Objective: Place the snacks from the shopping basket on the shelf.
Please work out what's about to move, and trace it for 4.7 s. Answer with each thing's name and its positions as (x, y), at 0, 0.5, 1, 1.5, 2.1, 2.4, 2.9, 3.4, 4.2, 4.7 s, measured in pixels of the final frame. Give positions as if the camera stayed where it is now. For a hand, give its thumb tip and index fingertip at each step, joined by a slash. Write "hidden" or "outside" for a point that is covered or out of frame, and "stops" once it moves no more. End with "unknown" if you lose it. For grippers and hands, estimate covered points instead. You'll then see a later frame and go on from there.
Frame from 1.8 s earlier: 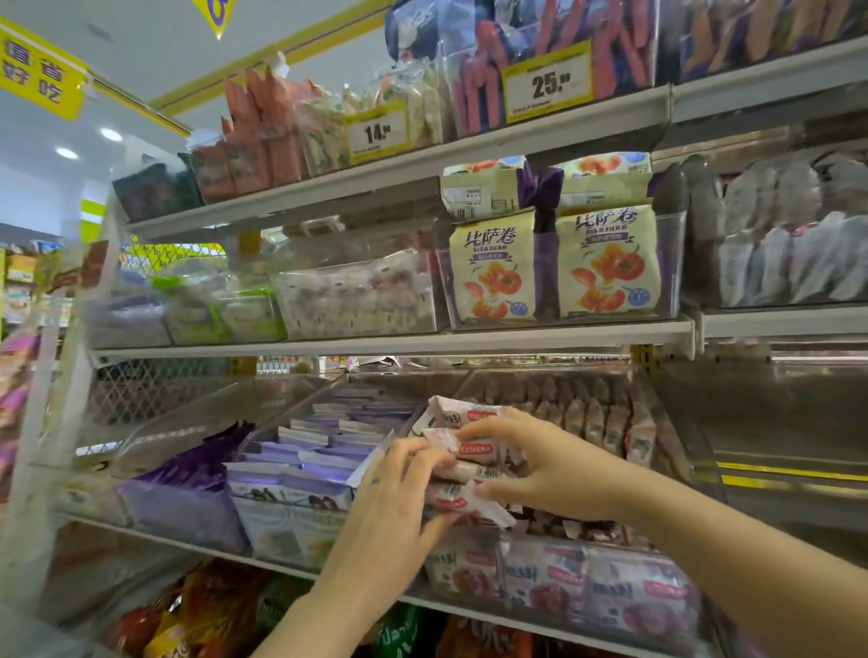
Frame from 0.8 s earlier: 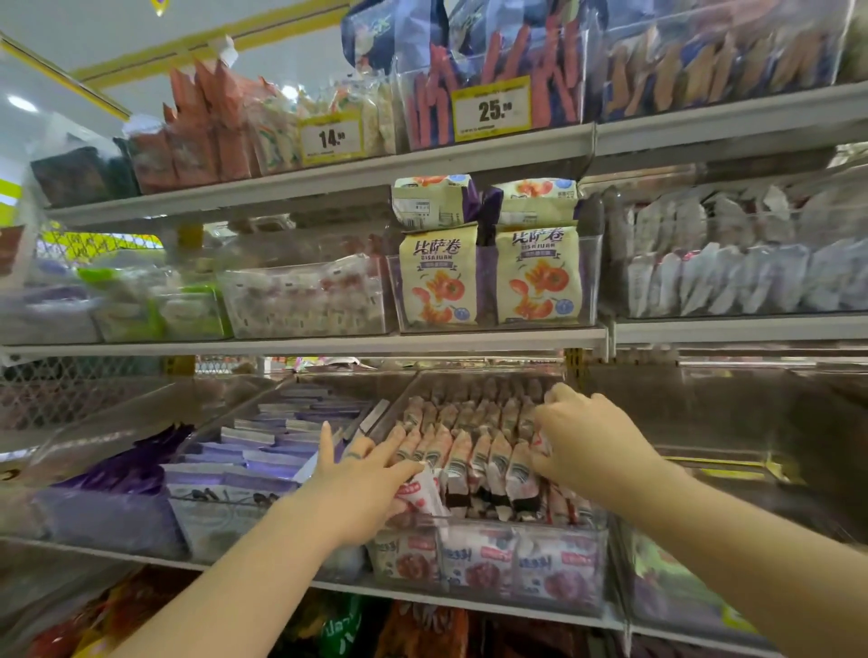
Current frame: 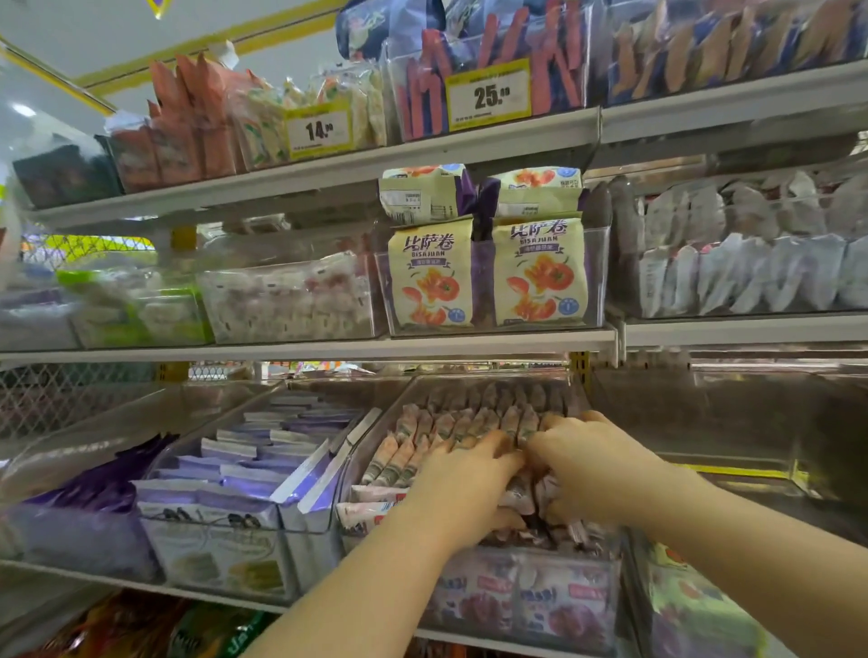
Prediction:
pink and white cookie packet: (548, 488) (560, 489) (520, 515) hidden hidden hidden hidden hidden hidden hidden
left hand: (518, 511)/(525, 445) (523, 523)/(522, 445) outside/(216, 630) outside outside outside outside outside outside outside
right hand: (541, 496)/(530, 454) (534, 517)/(550, 482) outside outside outside outside outside outside outside outside

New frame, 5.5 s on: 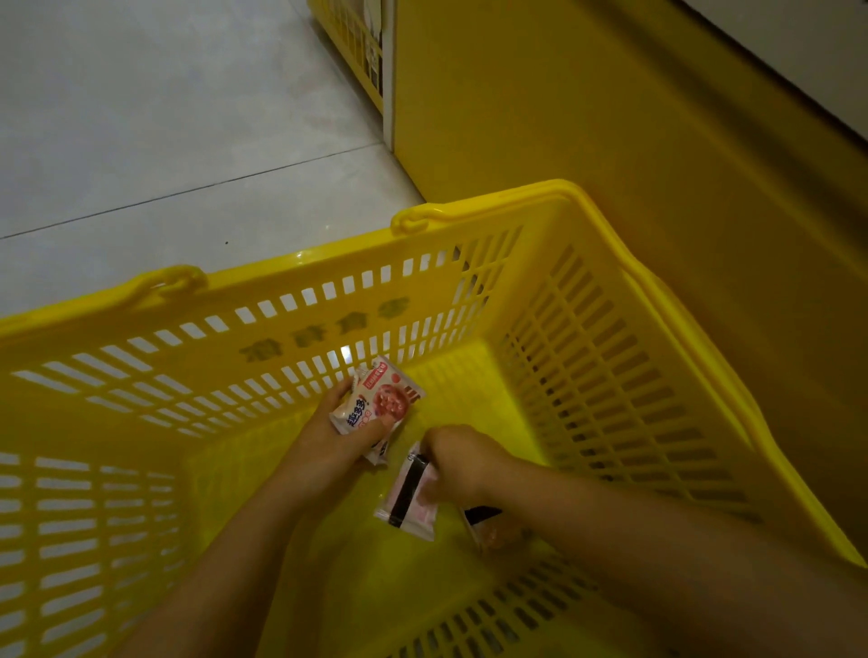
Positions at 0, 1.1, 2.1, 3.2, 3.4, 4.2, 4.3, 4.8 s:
pink and white cookie packet: (411, 493) (466, 420) (468, 422) (464, 418) (458, 431) hidden hidden hidden
pink and white cookie packet: (491, 524) (491, 524) (454, 493) (469, 455) (456, 461) hidden hidden hidden
right hand: (422, 497)/(433, 468) (479, 471)/(461, 452) (479, 475)/(452, 455) (470, 464)/(463, 392) (458, 463)/(459, 416) unknown

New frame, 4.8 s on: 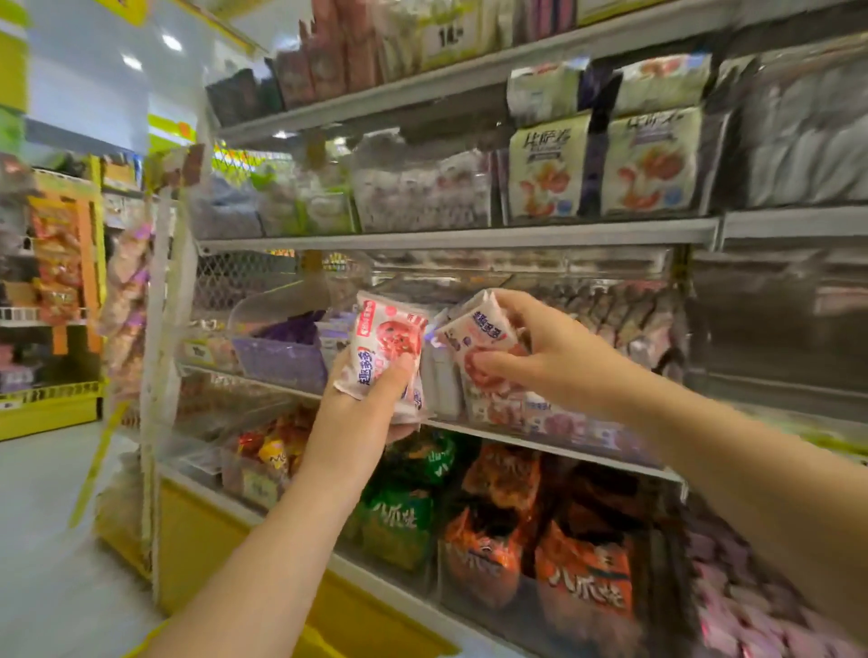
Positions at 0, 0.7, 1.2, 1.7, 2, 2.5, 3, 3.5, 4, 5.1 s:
pink and white cookie packet: (407, 404) (428, 406) (450, 387) (531, 354) (575, 372) (636, 329) (656, 325) (653, 359) (657, 354) (652, 347)
pink and white cookie packet: (382, 347) (411, 354) (436, 343) (524, 327) (568, 343) (651, 297) (685, 284) (681, 288) (652, 301) (660, 310)
pink and white cookie packet: (484, 346) (551, 356) (549, 372) hidden hidden hidden hidden hidden hidden (541, 347)
left hand: (402, 361)/(394, 348) (430, 369)/(416, 346) (457, 357)/(437, 333) (545, 346)/(555, 341) (573, 396)/(587, 372) (631, 360)/(641, 293) (637, 363)/(669, 307) (606, 369)/(649, 338) (650, 359)/(672, 335) (636, 361)/(651, 332)
right hand: (471, 359)/(469, 312) (548, 361)/(531, 321) (553, 361)/(522, 335) (546, 310)/(523, 268) (571, 354)/(566, 340) (662, 312)/(646, 284) (682, 286)/(687, 270) (680, 282)/(688, 268) (643, 305)/(659, 289) (645, 315)/(661, 309)

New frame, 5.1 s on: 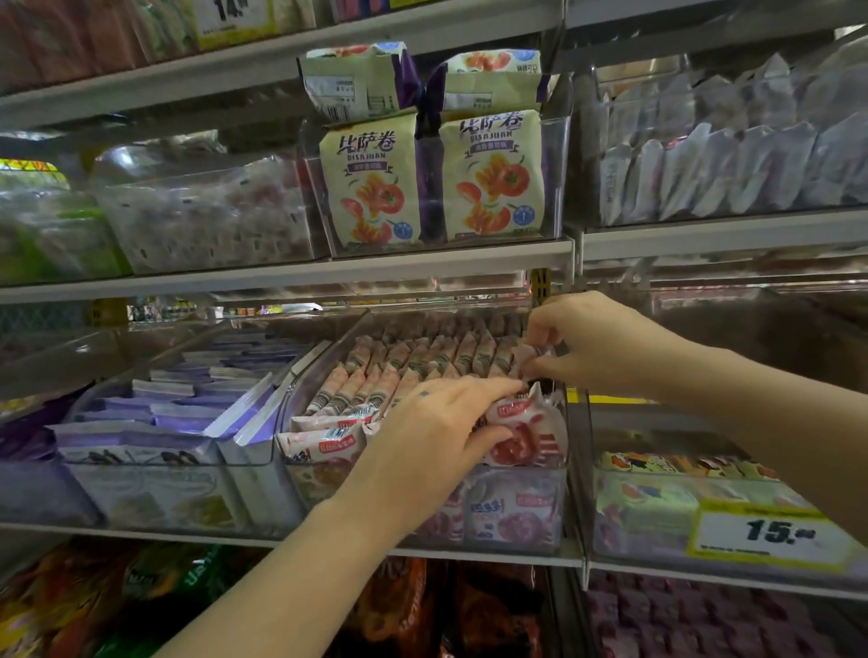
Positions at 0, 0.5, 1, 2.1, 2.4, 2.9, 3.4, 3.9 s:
pink and white cookie packet: (526, 358) (528, 359) (523, 378) (524, 380) (512, 367) (542, 368) (528, 373) (535, 378)
left hand: (509, 432)/(520, 390) (552, 502)/(582, 428) (495, 395)/(510, 375) (514, 392)/(505, 408) (529, 383)/(518, 339) (558, 396)/(540, 386) (531, 435)/(543, 400) (451, 471)/(434, 388)
right hand: (511, 365)/(528, 355) (515, 357)/(526, 346) (515, 381)/(526, 378) (531, 392)/(551, 382) (520, 368)/(513, 367) (545, 350)/(526, 353) (521, 417)/(508, 405) (460, 476)/(451, 391)

